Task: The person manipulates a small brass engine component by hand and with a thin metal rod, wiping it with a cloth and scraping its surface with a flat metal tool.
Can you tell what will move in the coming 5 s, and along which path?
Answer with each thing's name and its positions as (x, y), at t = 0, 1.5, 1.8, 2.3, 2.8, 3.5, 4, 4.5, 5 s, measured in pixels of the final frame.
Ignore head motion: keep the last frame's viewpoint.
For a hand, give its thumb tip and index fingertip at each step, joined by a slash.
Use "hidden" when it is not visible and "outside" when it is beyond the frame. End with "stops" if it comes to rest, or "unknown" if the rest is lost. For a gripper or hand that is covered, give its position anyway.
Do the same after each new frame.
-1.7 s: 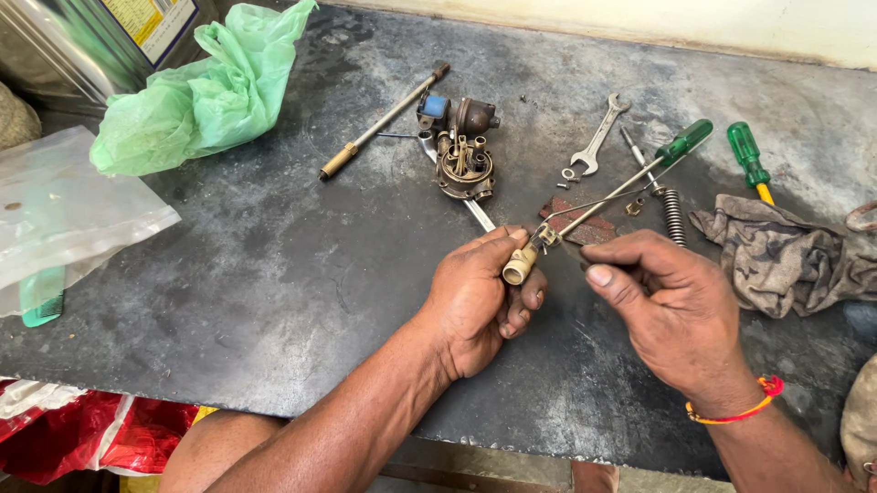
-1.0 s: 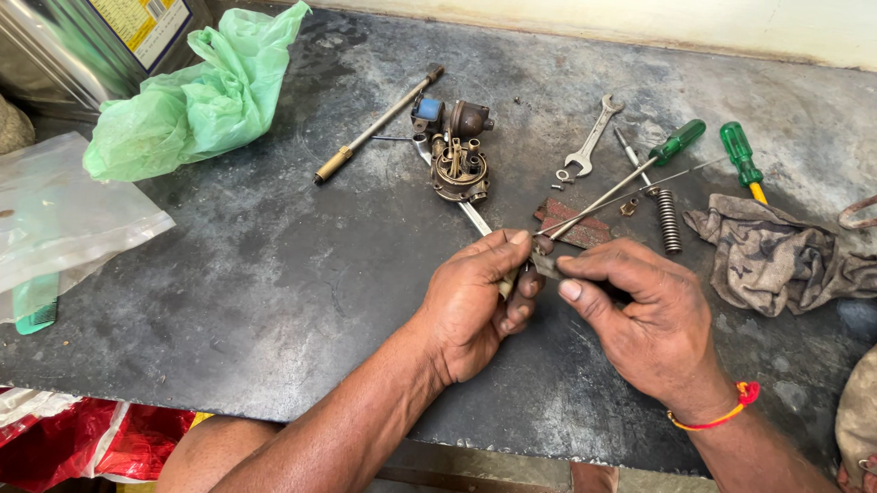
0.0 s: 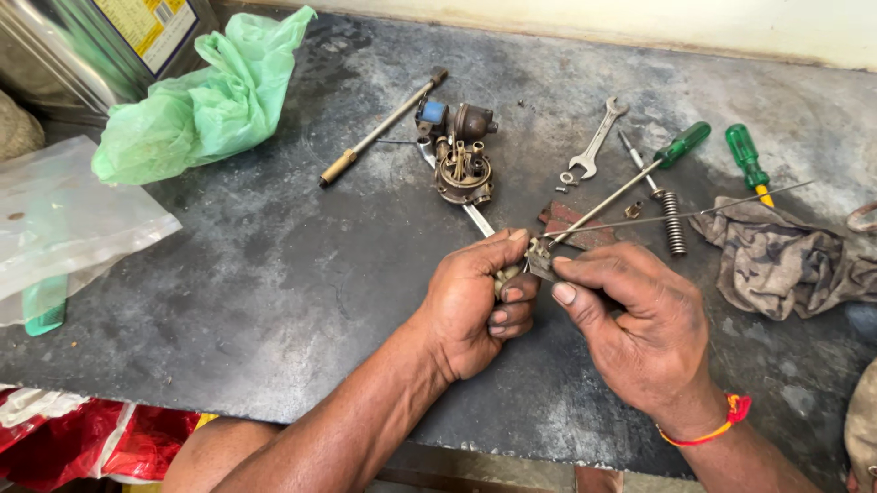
flat metal hacksaw blade: (543, 268) (568, 255) (567, 256) (561, 253) (554, 252) (559, 251) (563, 251) (546, 258) (526, 268)
right hand: (559, 282)/(561, 259) (579, 260)/(580, 243) (574, 266)/(578, 258) (572, 260)/(578, 252) (570, 262)/(576, 252) (573, 262)/(578, 254) (574, 262)/(575, 251) (557, 280)/(568, 249) (551, 290)/(556, 262)

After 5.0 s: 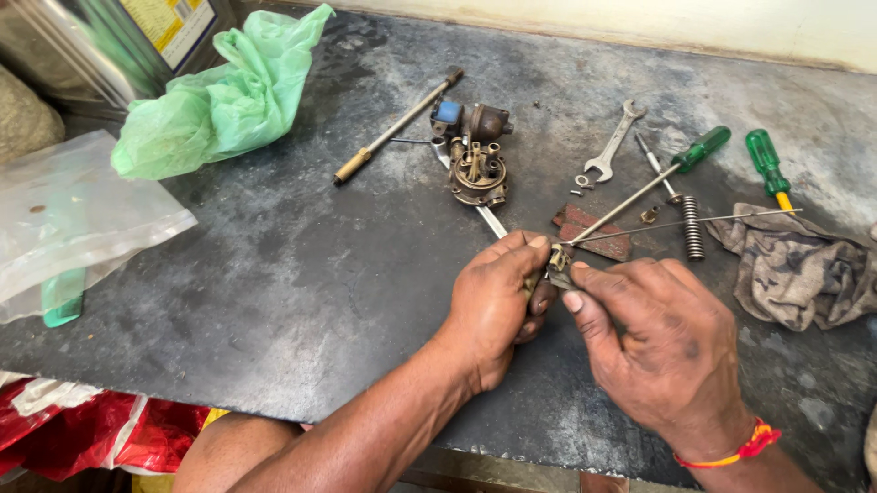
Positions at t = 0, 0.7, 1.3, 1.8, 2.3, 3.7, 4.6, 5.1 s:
brass component with long thin rod: (552, 263) (518, 267) (550, 265) (566, 284) (559, 270) (571, 249) (603, 259) (584, 244)
flat metal hacksaw blade: (563, 281) (588, 282) (633, 312) (633, 312) hidden hidden hidden hidden
dirty grey cloth: (798, 267) (798, 267) (782, 259) (736, 275) (577, 306) (591, 296) (632, 330) (611, 318)
left hand: (540, 240)/(550, 263) (508, 215)/(533, 229) (529, 233)/(575, 219) (560, 263)/(579, 229) (567, 282)/(582, 246) (560, 257)/(573, 232) (584, 271)/(604, 255) (574, 254)/(587, 248)
right hand: (572, 297)/(579, 270) (591, 297)/(612, 273) (810, 256)/(822, 248) (811, 229)/(825, 222) (590, 277)/(586, 240) (583, 277)/(596, 250) (609, 282)/(635, 269) (618, 292)/(635, 270)

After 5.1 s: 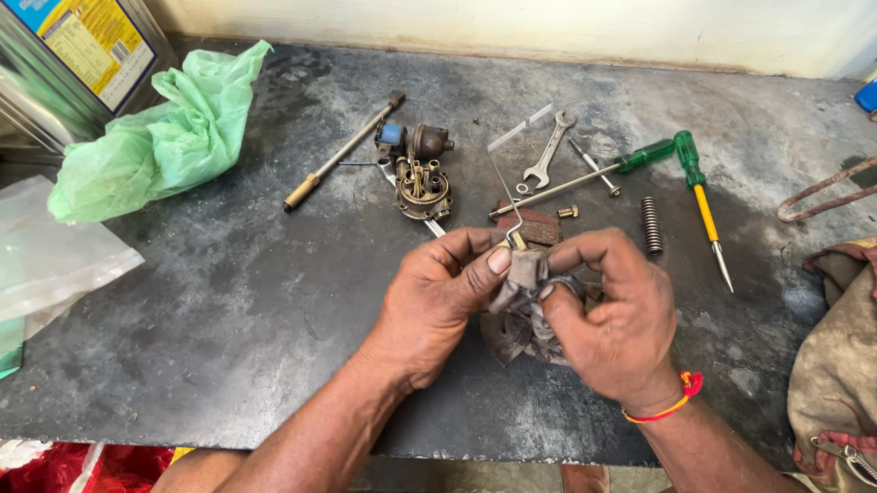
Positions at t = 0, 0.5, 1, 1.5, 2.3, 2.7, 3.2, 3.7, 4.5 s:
brass component with long thin rod: (517, 244) (486, 251) (522, 256) (515, 265) (520, 287) (496, 294) (518, 285) (527, 266) (520, 254)
dirty grey cloth: (525, 304) (556, 313) (529, 340) (524, 350) (542, 343) (512, 359) (505, 353) (515, 352) (530, 346)
left hand: (505, 253)/(521, 247) (460, 218)/(491, 221) (503, 259)/(523, 246) (532, 290)/(526, 249) (489, 242)/(513, 246) (489, 239)/(502, 252) (492, 244)/(508, 246) (490, 251)/(501, 229) (488, 250)/(502, 224)
right hand: (551, 285)/(563, 263) (603, 238)/(601, 218) (518, 296)/(514, 248) (513, 291)/(528, 269) (549, 277)/(552, 246) (496, 319)/(505, 282) (508, 296)/(524, 269) (526, 287)/(525, 263) (537, 259)/(524, 247)

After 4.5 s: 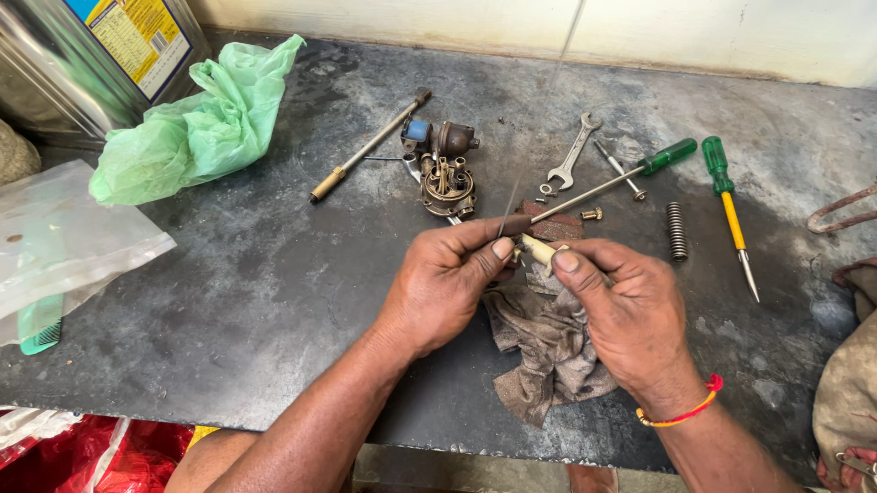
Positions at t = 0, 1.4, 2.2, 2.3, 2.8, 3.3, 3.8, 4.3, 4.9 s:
brass component with long thin rod: (541, 252) (545, 261) (489, 205) (486, 200) (474, 190) (542, 257) (552, 282) (561, 290) (563, 297)
flat metal hacksaw blade: hidden (612, 297) (612, 297) (612, 297) (612, 297) (580, 290) (647, 279) (740, 244) (703, 258)
dirty grey cloth: (548, 345) (563, 347) (549, 352) (502, 364) (449, 352) (475, 375) stops
left hand: (509, 247)/(524, 222) (532, 264)/(533, 248) (474, 210)/(481, 184) (469, 207)/(478, 183) (459, 200)/(464, 170) (523, 258)/(539, 230) (536, 280)/(552, 243) (544, 294)/(559, 250) (545, 299)/(563, 255)
right hand: (559, 258)/(545, 246) (600, 240)/(591, 226) (448, 410)/(454, 348) (487, 411)/(483, 322) (428, 427)/(441, 299) (562, 309)/(579, 268) (611, 257)/(622, 247) (678, 255)/(650, 201) (625, 260)/(650, 232)

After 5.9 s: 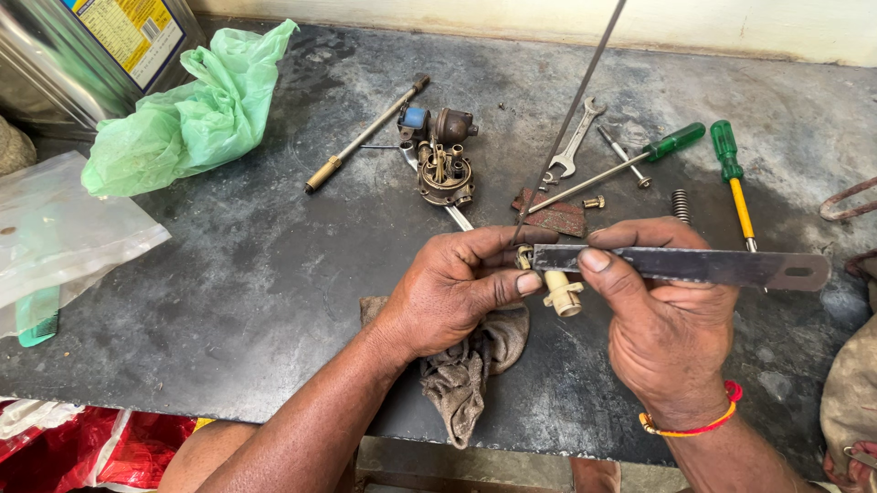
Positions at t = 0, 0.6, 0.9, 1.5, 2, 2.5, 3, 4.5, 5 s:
brass component with long thin rod: (556, 285) (558, 283) (553, 283) (559, 284) (565, 300) (568, 308) stops
flat metal hacksaw blade: (681, 266) (682, 264) (688, 249) (712, 260) (712, 261) (705, 255) (702, 248) (695, 248) (688, 245)
left hand: (532, 282)/(548, 236) (534, 283)/(553, 240) (534, 281)/(558, 231) (536, 288)/(553, 243) (541, 299)/(554, 254) (545, 304)/(561, 258) (539, 301)/(553, 254) (539, 304)/(554, 258) (541, 309)/(554, 264)
right hand: (591, 255)/(601, 245) (597, 249)/(607, 234) (611, 240)/(622, 230) (630, 276)/(654, 218) (617, 283)/(637, 216) (617, 274)/(636, 221) (615, 279)/(629, 227) (601, 271)/(601, 257) (598, 274)/(594, 270)

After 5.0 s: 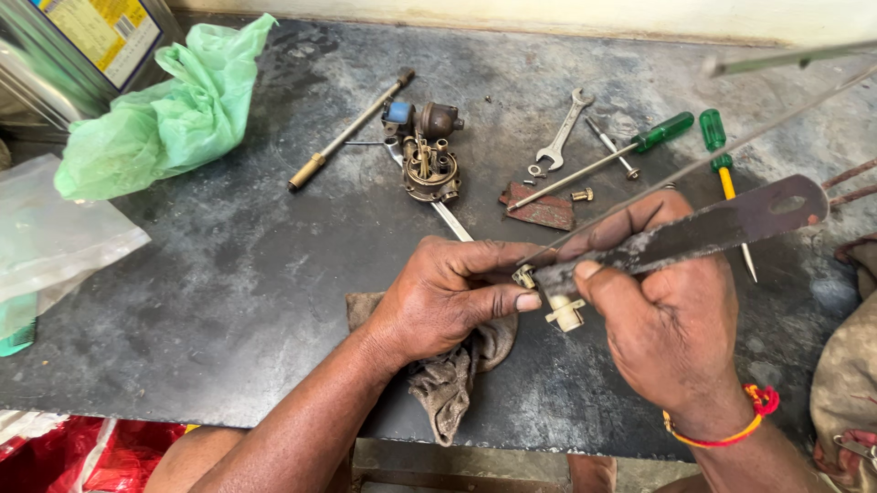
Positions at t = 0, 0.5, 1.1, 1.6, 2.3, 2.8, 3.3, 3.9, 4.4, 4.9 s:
brass component with long thin rod: (559, 304) (561, 310) (560, 308) (562, 311) (552, 285) (507, 277) (509, 288) (497, 262) (470, 250) (512, 283)
flat metal hacksaw blade: (681, 240) (679, 244) (677, 232) (681, 227) (732, 226) (679, 219) (636, 236) (700, 215) (668, 232) (700, 193)
left hand: (533, 305)/(546, 259) (536, 304)/(551, 260) (534, 306)/(550, 261) (538, 309)/(554, 261) (525, 272)/(547, 238) (501, 236)/(549, 236) (505, 246)/(547, 259) (483, 223)/(528, 229) (453, 202)/(506, 225) (507, 228)/(535, 242)
right hand: (591, 270)/(587, 266) (590, 270)/(593, 253) (593, 270)/(580, 272) (598, 264)/(590, 276) (650, 232)/(676, 207) (633, 232)/(645, 192) (609, 238)/(596, 226) (624, 230)/(625, 199) (591, 247)/(598, 212) (602, 225)/(615, 193)

